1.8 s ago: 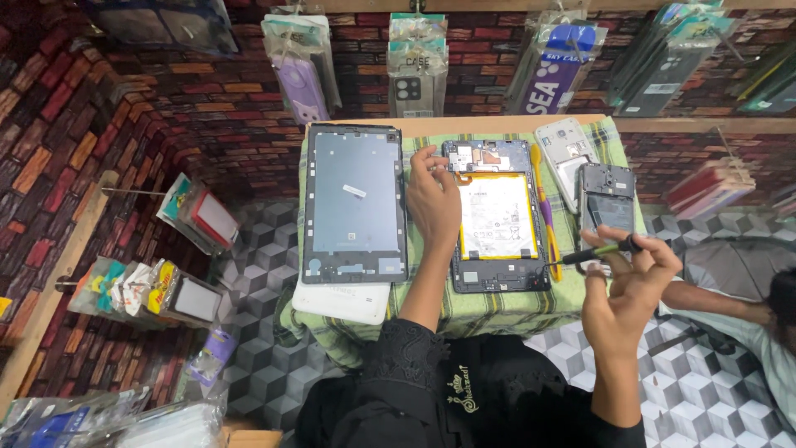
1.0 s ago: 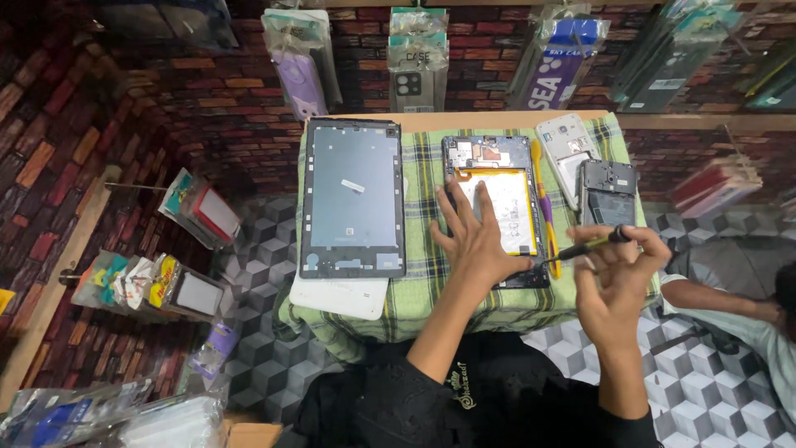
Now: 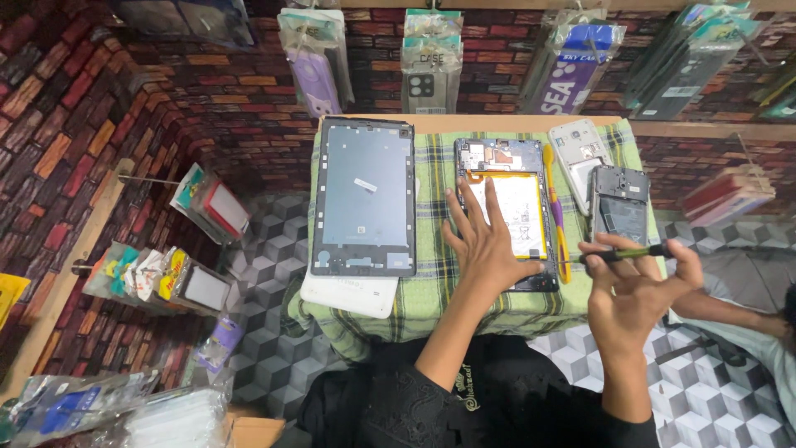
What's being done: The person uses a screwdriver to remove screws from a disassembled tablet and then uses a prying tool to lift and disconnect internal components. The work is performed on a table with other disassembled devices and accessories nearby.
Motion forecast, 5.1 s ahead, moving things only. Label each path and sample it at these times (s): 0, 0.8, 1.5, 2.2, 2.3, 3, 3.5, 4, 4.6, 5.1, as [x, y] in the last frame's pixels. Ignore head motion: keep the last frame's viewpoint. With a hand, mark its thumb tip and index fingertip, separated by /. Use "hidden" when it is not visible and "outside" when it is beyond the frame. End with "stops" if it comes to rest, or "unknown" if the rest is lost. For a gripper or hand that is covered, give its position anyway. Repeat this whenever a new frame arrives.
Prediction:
green and black screwdriver: [622, 254] [591, 270] [574, 267] [564, 266] [561, 265] [549, 258] stops
left hand: [544, 270]/[487, 181] [531, 272]/[502, 188] [516, 259]/[490, 182] [521, 261]/[490, 186] [520, 261]/[490, 187] [521, 264]/[486, 183] [522, 264]/[486, 184] [520, 264]/[486, 184] [518, 264]/[492, 189] [520, 266]/[498, 193]
right hand: [592, 257]/[655, 245] [568, 276]/[626, 257] [549, 272]/[607, 257] [542, 269]/[593, 256] [541, 269]/[591, 254] [554, 264]/[589, 238] [551, 270]/[595, 253] [557, 266]/[592, 241] [543, 264]/[585, 241] [550, 273]/[589, 238]

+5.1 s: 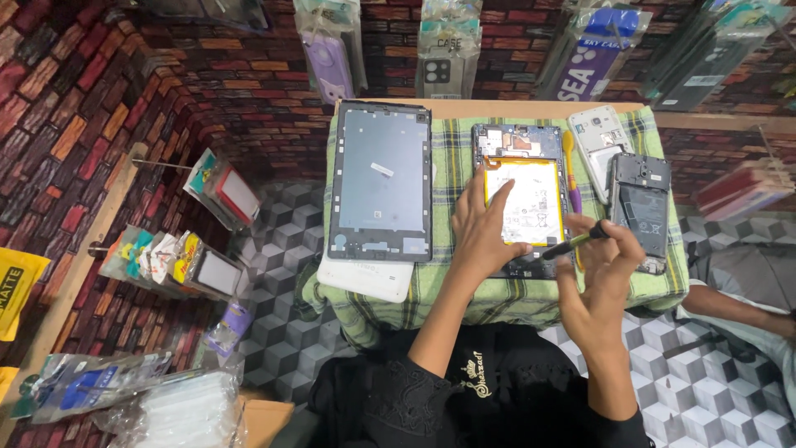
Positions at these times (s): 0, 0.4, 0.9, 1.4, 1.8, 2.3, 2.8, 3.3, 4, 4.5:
green and black screwdriver: [567, 246] [565, 247] [571, 245] [601, 244] [612, 243] [605, 239] [584, 235] [554, 244] [527, 253] [517, 254]
left hand: [531, 257]/[510, 183] [532, 256]/[513, 185] [533, 257]/[517, 186] [537, 264]/[540, 221] [539, 261]/[540, 243] [526, 224]/[527, 217] [420, 218]/[422, 207] [485, 238]/[489, 224] [483, 245]/[492, 220] [472, 248]/[484, 232]
right hand: [563, 263]/[605, 228] [557, 256]/[599, 232] [567, 256]/[608, 222] [589, 252]/[650, 237] [595, 246]/[665, 242] [588, 240]/[662, 243] [570, 244]/[629, 232] [545, 254]/[595, 230] [519, 265]/[560, 239] [510, 262]/[542, 238]

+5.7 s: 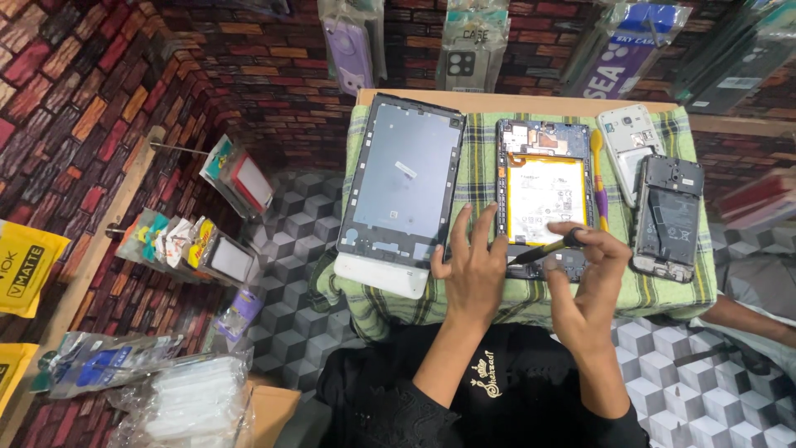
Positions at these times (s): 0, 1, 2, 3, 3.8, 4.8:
green and black screwdriver: [541, 251] [530, 256] [575, 246] [577, 245] [572, 243] [568, 240]
right hand: [551, 265]/[580, 240] [521, 268]/[563, 245] [567, 255]/[623, 239] [567, 252]/[620, 236] [568, 254]/[611, 227] [572, 250]/[609, 225]

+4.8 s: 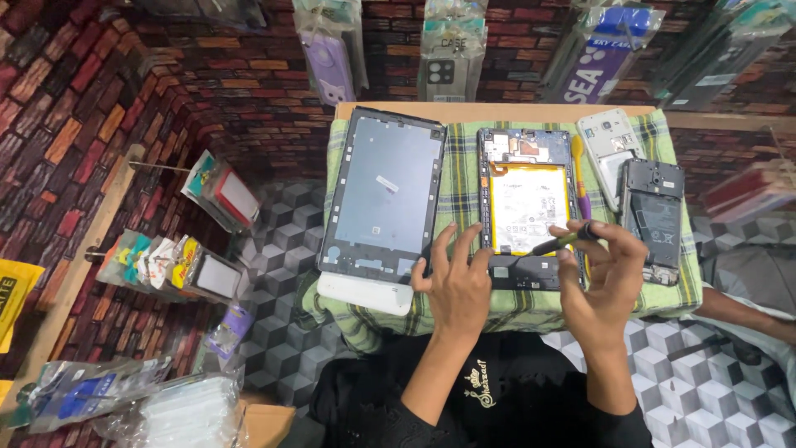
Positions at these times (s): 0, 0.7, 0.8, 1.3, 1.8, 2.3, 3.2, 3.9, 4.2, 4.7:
green and black screwdriver: [556, 244] [553, 241] [550, 241] [558, 244] [566, 244] [579, 248] [622, 255] [628, 260] stops
left hand: [477, 255]/[486, 258] [469, 259]/[483, 256] [472, 256]/[483, 256] [470, 258]/[484, 254] [468, 255]/[484, 256] [524, 262]/[506, 245] [408, 243]/[405, 232] [525, 255]/[514, 213] [528, 255]/[517, 215] [538, 267]/[521, 215]
right hand: [560, 253]/[595, 227] [555, 252]/[593, 226] [543, 251]/[588, 225] [560, 252]/[597, 227] [565, 251]/[614, 235] [576, 255]/[640, 241] [617, 257]/[671, 251] [618, 264]/[677, 255] [618, 263]/[674, 262] [618, 262]/[671, 260]

